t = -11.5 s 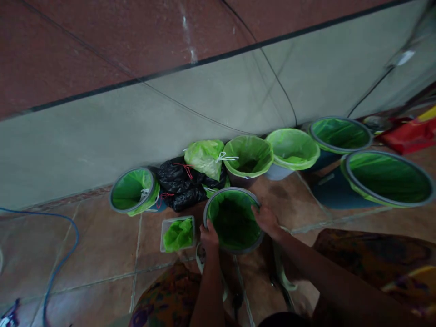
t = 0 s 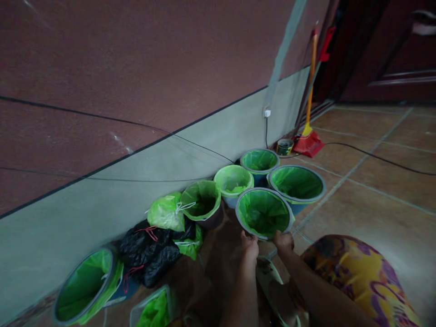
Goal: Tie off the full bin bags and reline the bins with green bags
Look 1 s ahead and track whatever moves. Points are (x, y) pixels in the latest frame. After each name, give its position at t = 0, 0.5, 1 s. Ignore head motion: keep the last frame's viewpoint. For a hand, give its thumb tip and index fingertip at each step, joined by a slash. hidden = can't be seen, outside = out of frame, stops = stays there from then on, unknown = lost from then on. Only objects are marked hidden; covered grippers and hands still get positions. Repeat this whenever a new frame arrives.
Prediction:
left hand: (257, 236)/(246, 229) (251, 248)/(250, 244) unknown

